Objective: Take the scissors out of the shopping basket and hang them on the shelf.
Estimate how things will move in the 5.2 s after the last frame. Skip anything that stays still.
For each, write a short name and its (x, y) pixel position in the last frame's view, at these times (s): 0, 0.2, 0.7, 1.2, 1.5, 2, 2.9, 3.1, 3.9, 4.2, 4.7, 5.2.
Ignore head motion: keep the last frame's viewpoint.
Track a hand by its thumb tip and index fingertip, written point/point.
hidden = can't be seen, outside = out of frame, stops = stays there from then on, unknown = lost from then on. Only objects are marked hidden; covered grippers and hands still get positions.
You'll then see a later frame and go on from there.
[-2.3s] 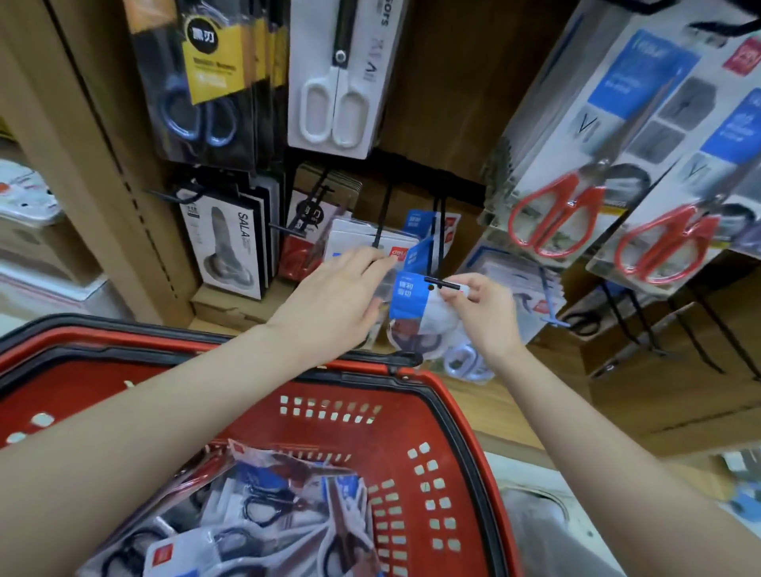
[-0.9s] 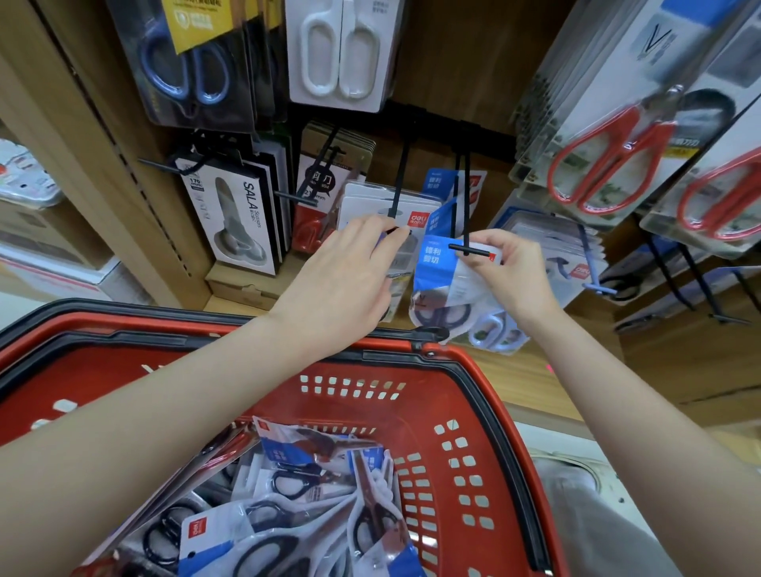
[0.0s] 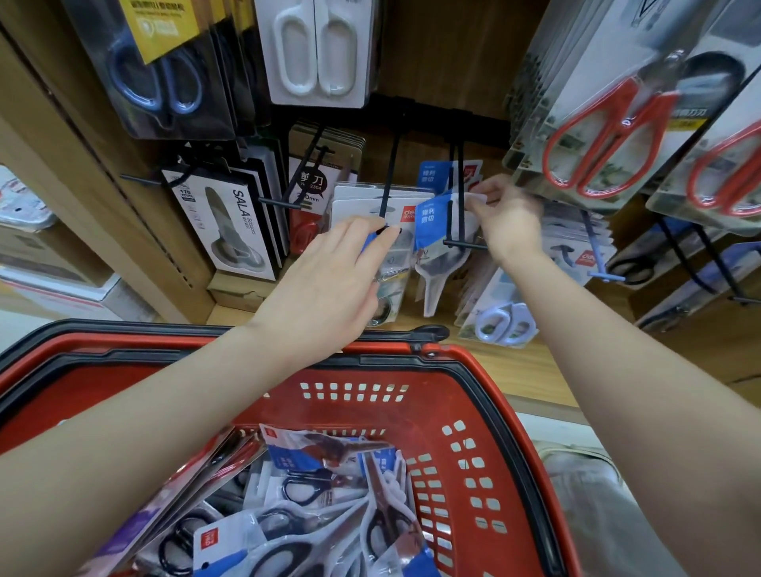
scissors pack with yellow sticker: (288, 556) (288, 556) (288, 556) (288, 556) (286, 575) (284, 525) (326, 475) (348, 485) (302, 556) outside outside hidden
dark scissors in blue-white pack: (277, 523) (277, 523) (277, 523) (277, 523) (277, 523) (200, 546) outside (254, 576) outside outside (237, 555) outside
left hand: (364, 285)/(380, 227) (364, 286)/(380, 228) (280, 431)/(295, 401) (236, 532)/(255, 485) (250, 539)/(267, 495) (199, 504)/(196, 524) outside outside/(245, 570) outside (182, 544)/(208, 525) (277, 570)/(263, 563) (309, 489)/(311, 511)
right hand: (468, 191)/(474, 193) (465, 201)/(472, 192) (453, 351)/(457, 330) (324, 557)/(323, 490) outside/(320, 493) (335, 511)/(340, 500) (313, 548)/(308, 540) (321, 547)/(317, 544) outside outside (340, 570)/(360, 486) (598, 419)/(620, 442)

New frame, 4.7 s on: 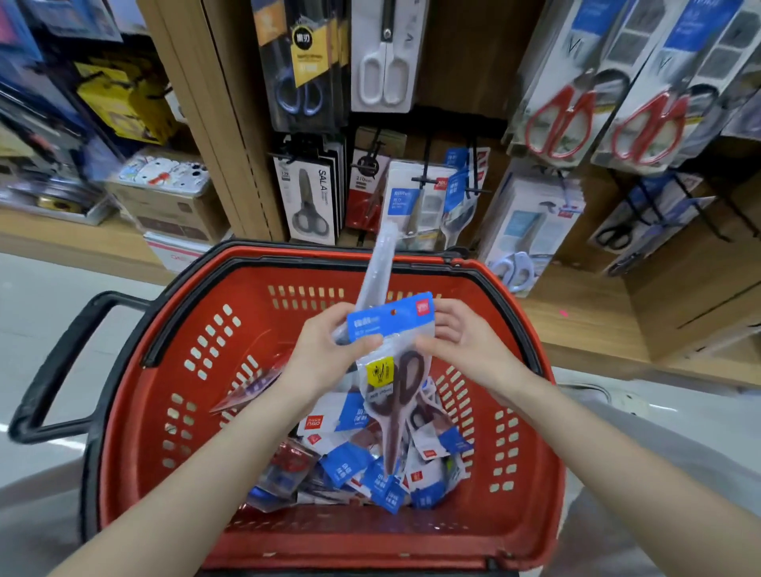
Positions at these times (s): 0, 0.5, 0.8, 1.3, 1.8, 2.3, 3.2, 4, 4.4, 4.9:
scissors pack with yellow sticker: (394, 375) (511, 269) (609, 164) (503, 244) (466, 225) (462, 220) (460, 204) (473, 175) stops
dark scissors in blue-white pack: (363, 321) (389, 314) (405, 295) (399, 283) (387, 277) (386, 279) (389, 277) (456, 266) (538, 234) (567, 204)
left hand: (380, 336)/(375, 329) (404, 272)/(406, 280) (424, 271)/(421, 261) (419, 256)/(415, 245) (404, 250)/(401, 242) (402, 256)/(401, 249) (404, 277)/(410, 256) (403, 238)/(402, 243) (535, 178)/(538, 185) (449, 159)/(454, 136)
right hand: (412, 341)/(420, 309) (525, 197)/(527, 192) (649, 96)/(660, 91) (510, 206)/(508, 208) (472, 201)/(473, 203) (473, 196)/(472, 192) (491, 192)/(500, 170) (492, 279)/(509, 293) (533, 233)/(550, 196) (573, 164)/(577, 175)

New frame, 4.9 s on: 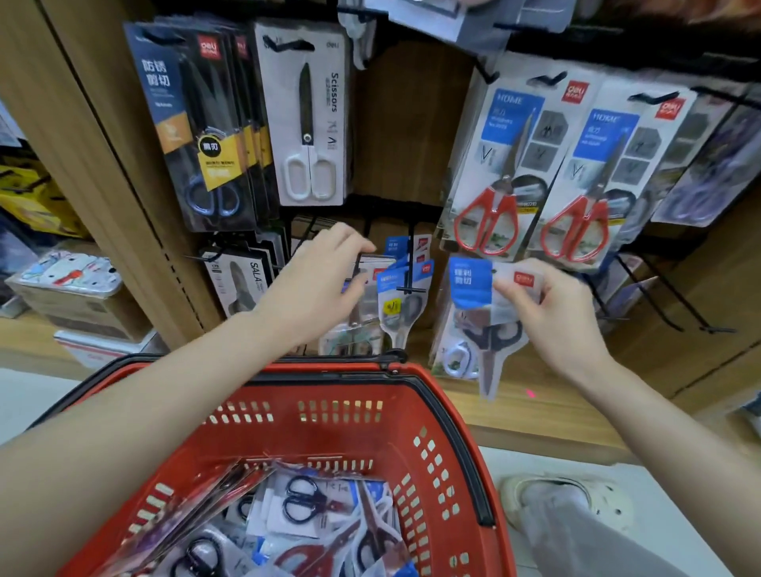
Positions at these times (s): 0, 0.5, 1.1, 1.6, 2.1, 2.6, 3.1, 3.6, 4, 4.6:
dark scissors in blue-white pack: (492, 324) (419, 338) (408, 310) (411, 289) (404, 292) stops
red scissors in blue-white pack: (307, 557) (307, 557) (307, 557) (307, 557) (307, 557) (307, 557) (309, 573) (276, 518) (244, 549) (233, 568)
dark scissors in blue-white pack: (376, 542) (376, 542) (376, 542) (376, 542) (376, 542) (376, 542) (373, 550) (359, 556) (316, 528) (306, 522)
left hand: (364, 270)/(371, 245) (359, 311)/(370, 271) (354, 320)/(364, 278) (351, 323)/(363, 278) (328, 353)/(339, 332) (261, 544)/(265, 522) outside (263, 499)/(256, 512) (277, 494)/(272, 506) (222, 528)/(246, 498)
right hand: (495, 277)/(498, 292) (421, 306)/(427, 319) (414, 270)/(418, 273) (417, 263)/(429, 258) (426, 313)/(429, 294) (340, 498)/(347, 469) (355, 555)/(377, 523) (343, 538)/(345, 536) (302, 522)/(313, 491) (300, 520)/(302, 489)

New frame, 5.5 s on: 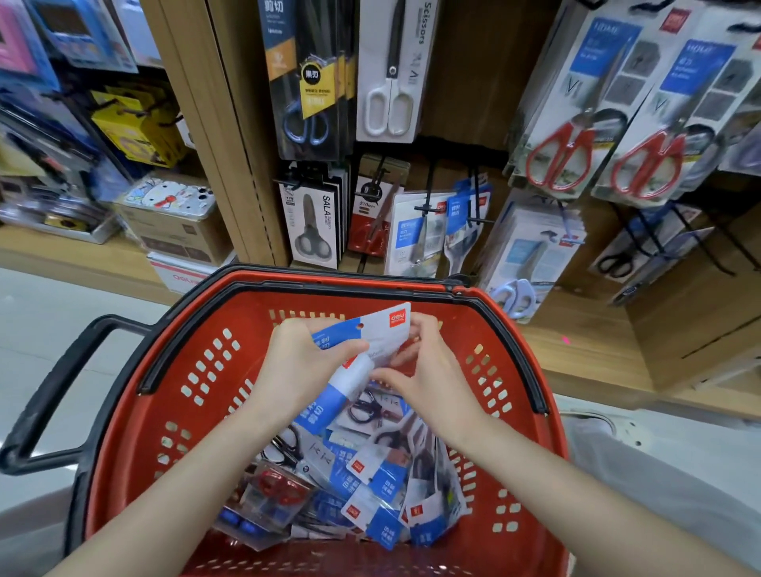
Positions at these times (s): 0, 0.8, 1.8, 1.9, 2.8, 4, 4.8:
red scissors in blue-white pack: (371, 351) (415, 273) (410, 303) (410, 299) (402, 293) (443, 304) (564, 258)
dark scissors in blue-white pack: (366, 378) (431, 343) (497, 279) (484, 276) (468, 241) (476, 214) (476, 214)
left hand: (364, 337)/(357, 357) (404, 255)/(409, 272) (416, 265)/(415, 280) (413, 265)/(418, 276) (404, 261)/(412, 261) (461, 248)/(463, 254) (439, 220)/(442, 199)
right hand: (363, 376)/(386, 323) (423, 315)/(428, 313) (509, 244)/(506, 256) (496, 244)/(491, 251) (483, 211)/(482, 226) (476, 269)/(484, 271) (584, 215)/(583, 218)

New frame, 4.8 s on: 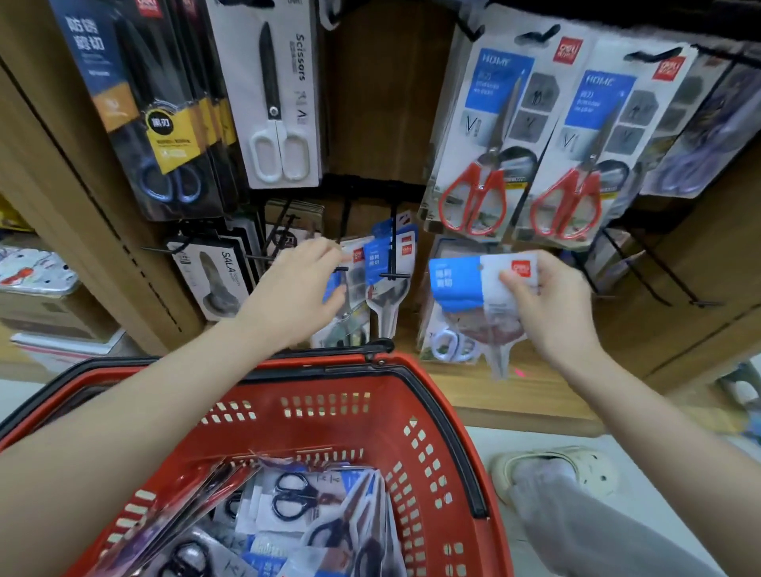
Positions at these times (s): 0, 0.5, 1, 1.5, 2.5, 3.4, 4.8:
red scissors in blue-white pack: (490, 315) (393, 318) (390, 295) (386, 285) stops
dark scissors in blue-white pack: hidden hidden hidden hidden hidden outside (284, 500)
dark scissors in blue-white pack: (332, 533) (332, 533) (332, 533) (332, 533) (331, 544) (255, 484) (244, 498)
left hand: (342, 285)/(345, 258) (329, 307)/(337, 266) (326, 311)/(332, 270) (316, 326)/(321, 302) outside (221, 499)/(236, 483) (231, 499)/(246, 483)
right hand: (503, 268)/(504, 270) (403, 283)/(409, 289) (404, 255)/(413, 262) (414, 278)/(420, 257) (336, 576)/(352, 523) (267, 486)/(259, 486) (292, 476)/(293, 474)

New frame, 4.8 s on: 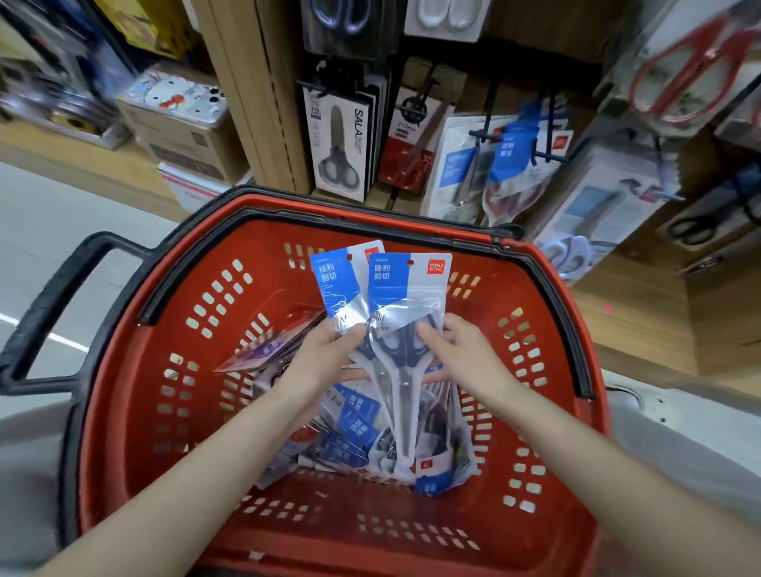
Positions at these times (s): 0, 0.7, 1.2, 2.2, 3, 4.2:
dark scissors in blue-white pack: (405, 339) (532, 314) (680, 180) (585, 232) (524, 198) (555, 146)
dark scissors in blue-white pack: (363, 333) (456, 311) (439, 244) (447, 225) (445, 238) (485, 254)
left hand: (364, 326)/(375, 318) (479, 300)/(493, 278) (447, 240)/(456, 223) (458, 213)/(464, 198) (457, 227)/(464, 212) (492, 249)/(507, 226)
right hand: (415, 323)/(411, 324) (558, 231)/(545, 223) outside (610, 189)/(603, 195) (547, 163)/(539, 163) (534, 186)/(532, 176)

